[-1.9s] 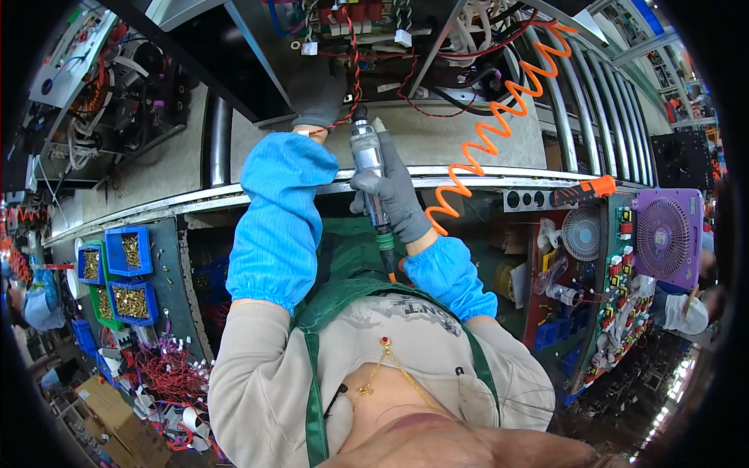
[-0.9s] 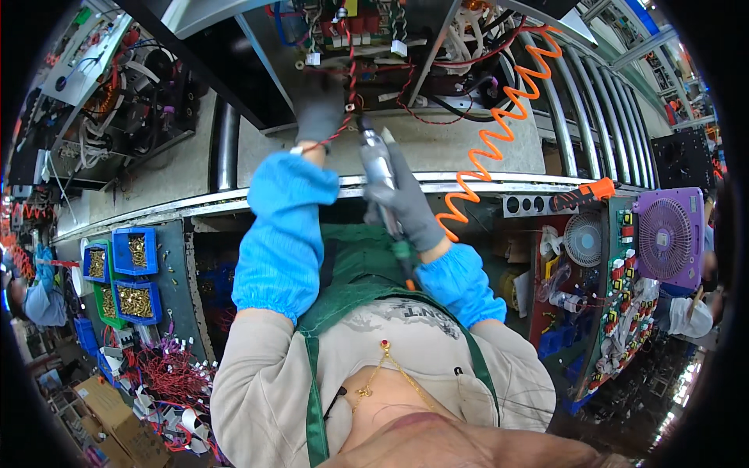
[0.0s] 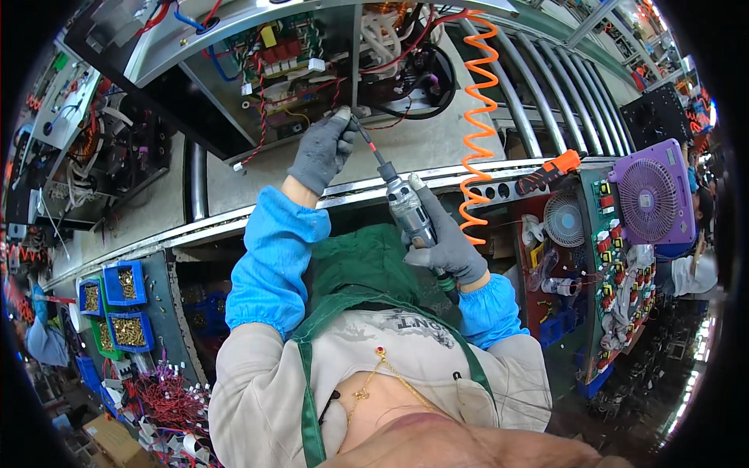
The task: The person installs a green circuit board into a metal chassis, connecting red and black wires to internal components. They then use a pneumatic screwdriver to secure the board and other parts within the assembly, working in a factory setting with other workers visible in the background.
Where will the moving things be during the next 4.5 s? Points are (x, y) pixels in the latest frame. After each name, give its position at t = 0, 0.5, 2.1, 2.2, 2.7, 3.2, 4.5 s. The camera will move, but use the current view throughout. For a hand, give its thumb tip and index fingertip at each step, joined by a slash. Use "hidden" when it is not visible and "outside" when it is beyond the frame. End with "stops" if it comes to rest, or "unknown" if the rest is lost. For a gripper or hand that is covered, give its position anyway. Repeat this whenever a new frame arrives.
silver pneumatic screwdriver: (411, 215) (422, 209) (459, 178) (470, 177) (518, 102) (520, 88) (541, 69)
left hand: (342, 110)/(354, 117) (352, 100)/(366, 105) (403, 42)/(413, 56) (414, 35)/(425, 48) outside outside (389, 70)/(396, 74)
right hand: (412, 259)/(413, 182) (421, 250)/(424, 178) (464, 226)/(460, 145) (475, 223)/(467, 141) (517, 143)/(521, 68) (518, 124)/(503, 59) (531, 89)/(509, 25)

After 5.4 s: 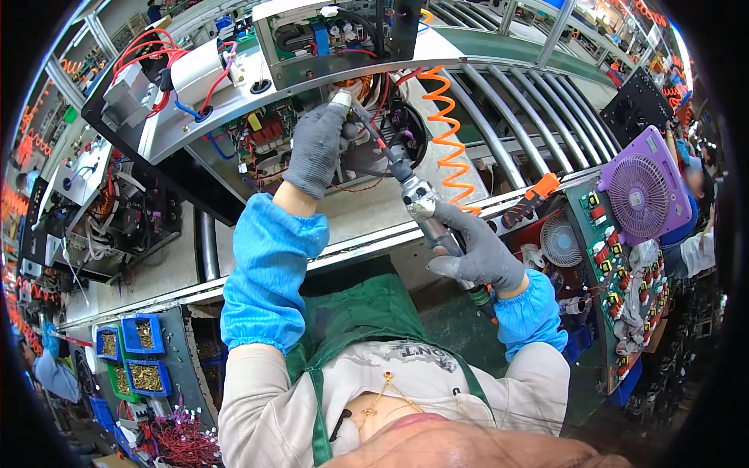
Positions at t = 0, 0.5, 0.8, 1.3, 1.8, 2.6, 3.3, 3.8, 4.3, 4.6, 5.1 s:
silver pneumatic screwdriver: (431, 220) (433, 221) (449, 198) (471, 195) (484, 189) (471, 168) (475, 133) (460, 143) (465, 160) (459, 190) (449, 208)
left hand: (341, 97)/(357, 116) (363, 88)/(370, 113) (351, 60)/(343, 62) (387, 68)/(386, 53) (395, 75)/(392, 70) (392, 55)/(387, 52) (396, 61)/(384, 63) (392, 66)/(383, 66) (382, 86)/(395, 91) (377, 77)/(397, 78) (364, 91)/(372, 90)
right hand: (436, 267)/(420, 209) (442, 266)/(424, 210) (452, 250)/(439, 189) (473, 247)/(465, 182) (483, 238)/(479, 171) (490, 195)/(461, 137) (472, 164)/(456, 111) (462, 174)/(445, 121) (469, 192)/(452, 140) (467, 225)/(448, 169) (456, 243)/(439, 187)

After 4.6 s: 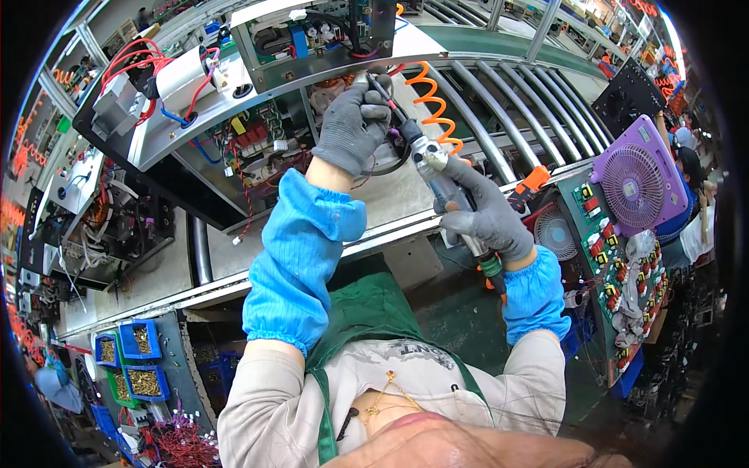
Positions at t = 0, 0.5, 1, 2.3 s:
silver pneumatic screwdriver: (442, 185) (433, 204) (433, 208) (461, 151)
left hand: (357, 76)/(378, 76) (345, 91)/(354, 89) (351, 90)/(366, 89) (375, 52)/(353, 45)
right hand: (451, 220)/(431, 165) (441, 239)/(423, 183) (443, 244)/(423, 186) (474, 171)/(446, 118)

